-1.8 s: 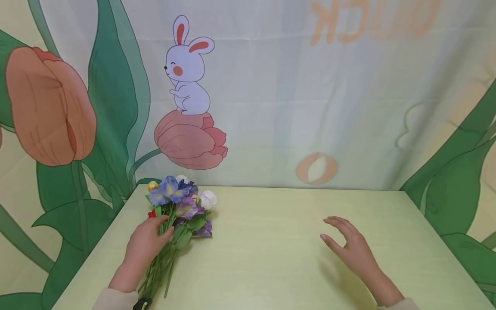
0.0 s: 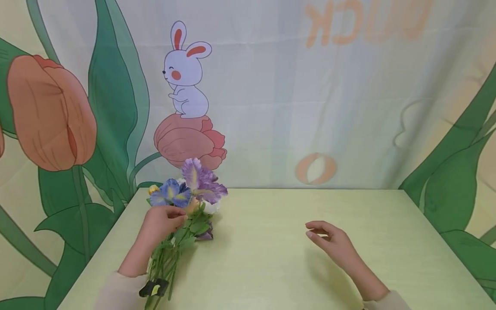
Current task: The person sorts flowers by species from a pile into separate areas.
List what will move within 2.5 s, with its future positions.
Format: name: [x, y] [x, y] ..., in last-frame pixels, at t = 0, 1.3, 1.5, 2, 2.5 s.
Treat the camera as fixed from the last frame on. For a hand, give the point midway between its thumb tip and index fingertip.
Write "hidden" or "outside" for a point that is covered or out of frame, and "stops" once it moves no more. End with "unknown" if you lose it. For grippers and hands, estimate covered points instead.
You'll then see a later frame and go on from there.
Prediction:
purple iris: [198, 187] [270, 194] [274, 196] [282, 188] [335, 180]
left hand: [192, 212] [265, 219] [268, 220] [265, 215] [215, 212]
right hand: [302, 223] [267, 226] [267, 227] [277, 221] [327, 214]

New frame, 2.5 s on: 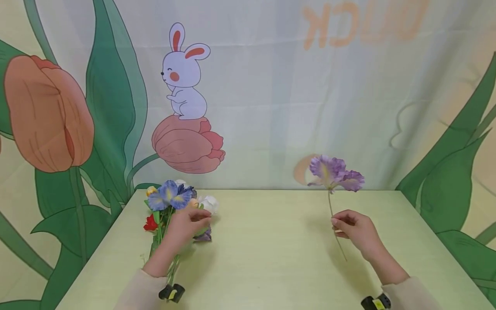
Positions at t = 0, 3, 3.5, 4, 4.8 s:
purple iris: [332, 181] hidden hidden [400, 219] [400, 219]
blue iris: [169, 198] [171, 200] [171, 193] [170, 181] [202, 159]
left hand: [214, 213] [174, 223] [173, 217] [172, 203] [204, 186]

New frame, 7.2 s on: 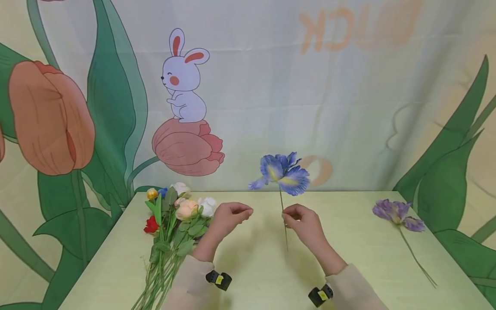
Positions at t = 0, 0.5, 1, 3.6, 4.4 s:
blue iris: [281, 180] [320, 182] [358, 190] hidden [382, 217]
white rose: [201, 215] [201, 215] [201, 215] [195, 210] [191, 179]
left hand: [252, 207] [216, 209] [192, 215] [182, 232] [189, 197]
right hand: [280, 210] [317, 213] [353, 222] unknown

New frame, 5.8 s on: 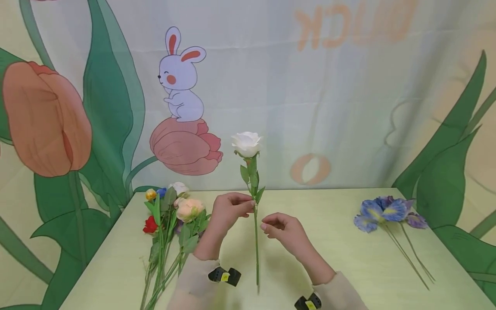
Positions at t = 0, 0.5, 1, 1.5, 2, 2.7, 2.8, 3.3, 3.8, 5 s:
white rose: [253, 181] [255, 184] [258, 191] [299, 197] [324, 204] [333, 215] [333, 216] [336, 217] stops
peach rose: [188, 228] [188, 228] [188, 228] [188, 228] [188, 228] [188, 228] [188, 228] [188, 228] [193, 221] [195, 204]
left hand: [254, 198] [256, 199] [260, 204] [229, 215] [200, 220] [186, 229] [187, 234] [189, 249] [192, 250] [185, 231]
right hand: [261, 219] [260, 221] [268, 225] [307, 233] [331, 239] [341, 245] [342, 246] [342, 247] [339, 247] [343, 244]

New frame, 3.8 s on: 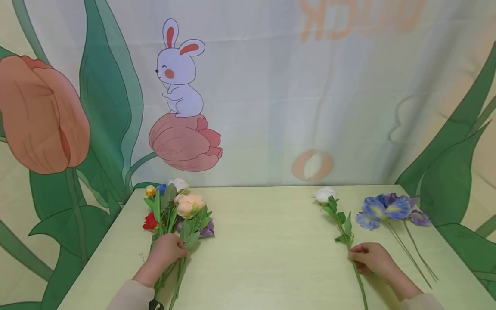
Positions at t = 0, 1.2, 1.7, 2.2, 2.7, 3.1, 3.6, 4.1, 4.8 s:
peach rose: [188, 226] [188, 209] [198, 193] [215, 183] [240, 179] [253, 178] [265, 178] [279, 184] [315, 200]
left hand: [192, 247] [185, 229] [200, 218] [216, 210] [239, 208] [252, 208] [263, 208] [260, 209] [205, 218]
right hand: [341, 245] [345, 242] [340, 227] [323, 217] [296, 216] [277, 219] [264, 224] [276, 229] [314, 241]

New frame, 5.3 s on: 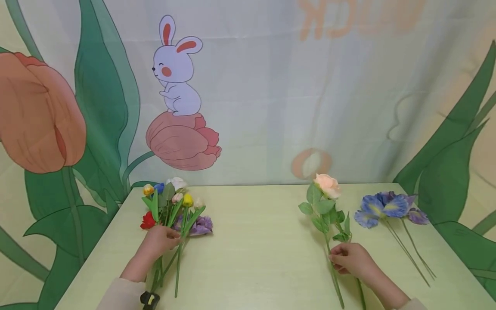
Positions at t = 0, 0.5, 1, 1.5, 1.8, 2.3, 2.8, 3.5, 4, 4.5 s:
peach rose: [322, 212] [326, 219] [326, 224] stops
cream white tulip: [189, 222] [189, 222] [187, 225] [186, 226] [187, 220] [201, 203] [226, 191] [257, 193] [262, 199] [263, 202]
left hand: [186, 232] [183, 242] [184, 246] [184, 242] [185, 236] [202, 223] [228, 211] [258, 215] [263, 220] [263, 224]
right hand: [323, 248] [326, 252] [329, 259] [329, 259] [331, 251] [323, 232] [296, 223] [268, 211] [263, 210] [263, 212]

